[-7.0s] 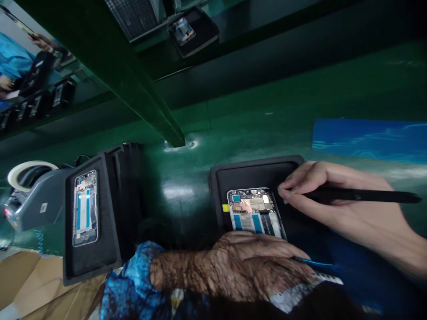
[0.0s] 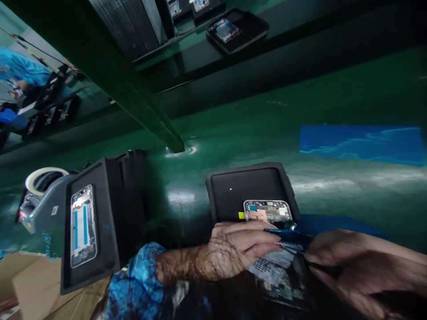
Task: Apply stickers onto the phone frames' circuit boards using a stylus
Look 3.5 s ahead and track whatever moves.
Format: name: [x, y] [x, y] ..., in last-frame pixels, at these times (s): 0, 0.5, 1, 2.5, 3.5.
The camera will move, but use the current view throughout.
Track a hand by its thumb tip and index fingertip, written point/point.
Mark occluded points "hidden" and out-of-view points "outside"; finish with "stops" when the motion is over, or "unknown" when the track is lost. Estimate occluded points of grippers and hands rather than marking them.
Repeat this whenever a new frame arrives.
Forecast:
black stylus: hidden hidden [372, 202] [368, 222] [363, 227]
sticker sheet: [279, 262] [278, 261] [290, 281] [290, 277] [289, 277]
left hand: [276, 246]/[279, 241] [277, 247]/[278, 242] [286, 276]/[292, 262] [284, 273]/[292, 268] [289, 274]/[294, 269]

